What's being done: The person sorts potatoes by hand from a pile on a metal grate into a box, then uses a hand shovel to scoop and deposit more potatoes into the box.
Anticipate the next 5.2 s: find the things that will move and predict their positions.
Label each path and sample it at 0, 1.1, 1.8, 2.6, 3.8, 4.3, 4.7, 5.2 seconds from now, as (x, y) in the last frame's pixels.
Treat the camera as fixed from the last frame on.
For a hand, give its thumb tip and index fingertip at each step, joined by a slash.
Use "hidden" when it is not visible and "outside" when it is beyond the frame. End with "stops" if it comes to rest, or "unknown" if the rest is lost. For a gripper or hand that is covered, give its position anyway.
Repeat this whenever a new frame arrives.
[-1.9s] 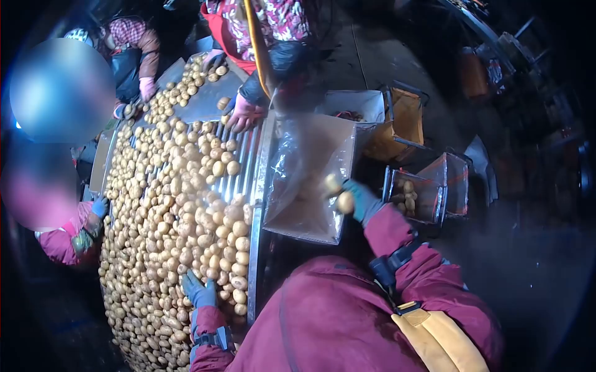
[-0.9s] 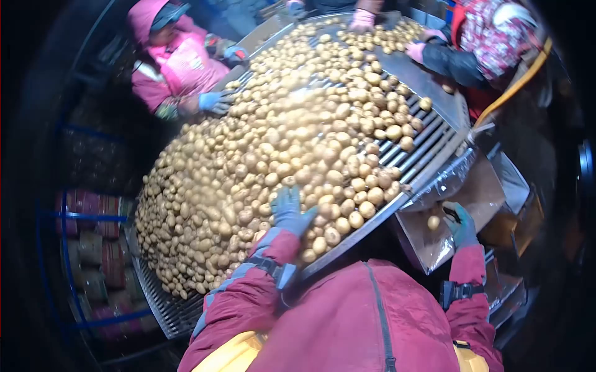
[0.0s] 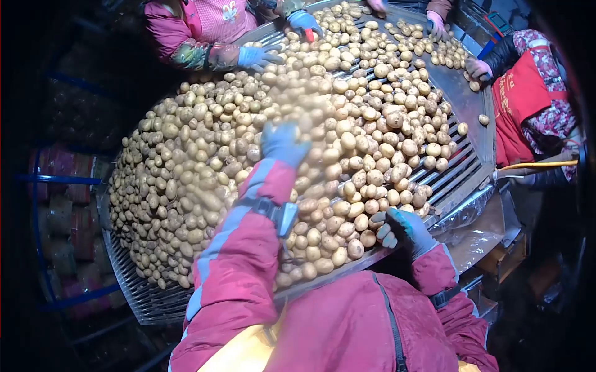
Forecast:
round yellow potato: hidden hidden hidden hidden (357, 219) (352, 227) (332, 231) (360, 253)
round yellow potato: hidden hidden hidden hidden hidden (197, 258) (204, 248) (323, 224)
left hand: (311, 147)/(294, 120) (292, 208)/(259, 189) (240, 219)/(220, 206) (283, 237)/(276, 219) (304, 210)/(275, 190) (202, 260)/(194, 258) (205, 248)/(208, 240) (322, 236)/(325, 207)
right hand: (392, 208)/(376, 222) (352, 234)/(343, 245) (346, 231)/(341, 242) (330, 238)/(326, 247) (350, 203)/(339, 200) (341, 208)/(332, 214) (318, 215)/(307, 220) (345, 225)/(330, 234)

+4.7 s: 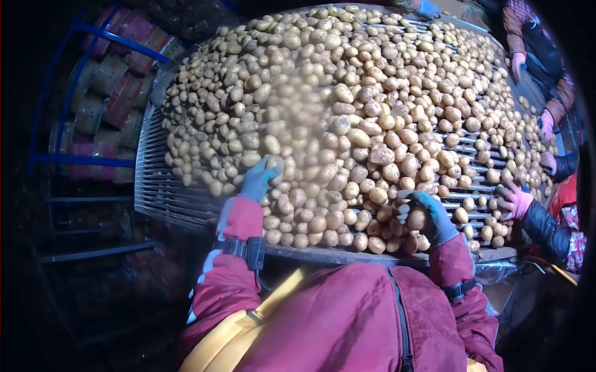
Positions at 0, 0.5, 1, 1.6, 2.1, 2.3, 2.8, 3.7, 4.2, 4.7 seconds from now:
round yellow potato: (416, 218) (433, 249) (465, 295) (464, 317) (466, 329) (466, 323) (484, 237) hidden hidden hidden
round yellow potato: (274, 166) (423, 206) (470, 279) (472, 300) hidden hidden hidden hidden hidden hidden
left hand: (276, 167)/(280, 161) (424, 216)/(426, 193) (470, 253)/(470, 247) (439, 251)/(457, 236) (442, 255)/(455, 234) (440, 251)/(454, 234) (442, 249)/(455, 226) (230, 186)/(217, 173) (225, 173)/(218, 158) (328, 239)/(336, 221)
right hand: (414, 196)/(399, 195) (439, 218)/(419, 218) (483, 272)/(467, 276) (483, 307)/(477, 296) (483, 320)/(474, 310) (482, 311)/(470, 308) (499, 237)/(489, 225) (306, 193)/(304, 203) (318, 217)/(313, 218) (366, 282)/(353, 280)

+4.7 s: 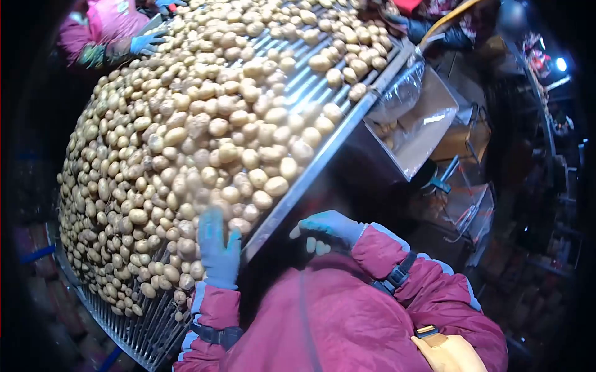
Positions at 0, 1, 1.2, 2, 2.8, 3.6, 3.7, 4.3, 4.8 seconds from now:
teal metal hand shovel: (424, 177) (424, 177) (424, 177) (442, 215) (144, 318) (156, 302) (153, 295) (141, 198) (202, 84)
left hand: (232, 231)/(218, 210) (235, 224)/(220, 207) (235, 222)/(220, 205) (242, 228)/(221, 207) (148, 332)/(135, 327) (160, 308)/(150, 307) (159, 299)/(146, 297) (156, 186)/(123, 198) (216, 63)/(162, 63)
right hand: (303, 223)/(296, 235) (412, 203)/(406, 200) (443, 190)/(449, 176) (481, 227)/(478, 225) (204, 335)/(200, 329) (214, 315)/(217, 310) (215, 311)/(218, 307) (215, 219)/(220, 218) (255, 127)/(257, 128)

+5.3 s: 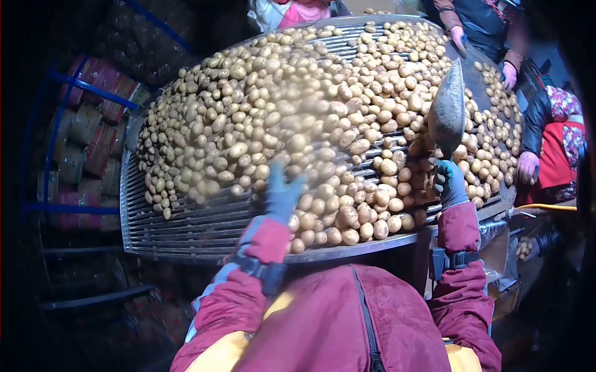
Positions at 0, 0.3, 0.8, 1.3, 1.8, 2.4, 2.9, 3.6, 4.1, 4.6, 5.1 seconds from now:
teal metal hand shovel: (448, 112) (291, 130) (139, 218) (139, 199) (163, 171) (207, 130) (294, 91) (174, 192) (212, 161) (227, 145) (309, 123)
left hand: (303, 177)/(283, 161) (236, 191)/(226, 178) (147, 227)/(139, 230) (141, 202)/(133, 203) (173, 175)/(160, 169) (226, 141)/(200, 129) (316, 112)/(279, 88) (182, 203)/(164, 198) (221, 185)/(199, 170) (244, 163)/(213, 146) (337, 136)/(297, 116)
right hand: (436, 161)/(436, 163) (317, 185)/(316, 188) (171, 245)/(173, 244) (164, 224)/(167, 224) (188, 203)/(191, 205) (233, 182)/(233, 185) (306, 164)/(305, 162) (207, 233)/(209, 233) (239, 223)/(238, 219) (253, 204)/(255, 205) (335, 185)/(334, 186)

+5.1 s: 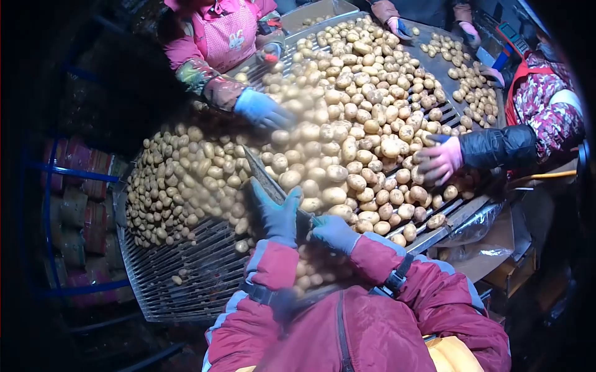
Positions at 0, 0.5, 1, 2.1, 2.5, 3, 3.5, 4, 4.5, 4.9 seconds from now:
teal metal hand shovel: (267, 182) (298, 148) (358, 130) (461, 155) (459, 232) (449, 222) (472, 212) (469, 217) (469, 236) (458, 260)
small yellow potato: hidden hidden hidden hidden hidden hidden (387, 199) (408, 203) (427, 207) (495, 276)
left hand: (297, 190)/(253, 178) (334, 163)/(284, 144) (391, 150)/(344, 124) (381, 224)/(378, 192) (360, 189)/(356, 164) (342, 194)/(338, 172) (384, 222)/(383, 207) (430, 224)/(428, 215) (425, 212)/(426, 192) (491, 277)/(495, 263)
right hand: (310, 235)/(311, 234) (340, 212)/(339, 212) (383, 195)/(379, 194) (446, 226)/(440, 224) (444, 285)/(444, 280) (442, 274)/(440, 272) (464, 258)/(462, 263) (457, 252)/(448, 256) (452, 270)/(442, 274) (443, 291)/(434, 292)

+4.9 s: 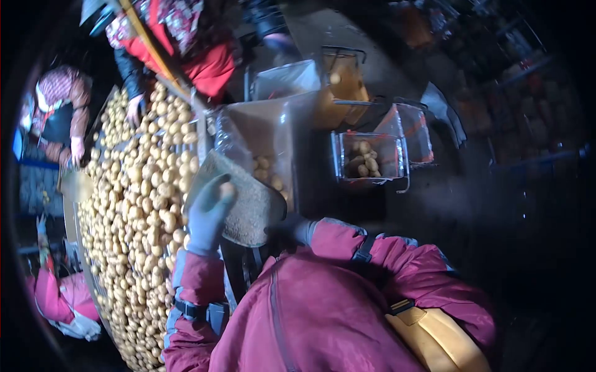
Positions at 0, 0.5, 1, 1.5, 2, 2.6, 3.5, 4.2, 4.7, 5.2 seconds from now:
teal metal hand shovel: (240, 203) (269, 169) (239, 164) (217, 178) (205, 190) (220, 197) (239, 227) (285, 225) (230, 187) (188, 211)
small yellow potato: (226, 191) (443, 125) hidden hidden hidden hidden hidden hidden hidden hidden
left hand: (230, 194)/(226, 178) (367, 139)/(358, 112) (164, 264)/(145, 264) (163, 208)/(131, 210) (140, 260)/(127, 260) (130, 162)/(121, 160) (180, 208)/(167, 190) (288, 142)/(276, 125) (183, 295)/(170, 293) (189, 261)/(173, 258)
right hand: (267, 230)/(273, 234) (304, 219)/(303, 226) (270, 191)/(279, 204) (242, 205)/(254, 219) (231, 214)/(242, 225) (245, 221)/(252, 229) (277, 241)/(294, 251) (311, 240)/(314, 240) (265, 205)/(278, 218) (220, 225)/(233, 231)

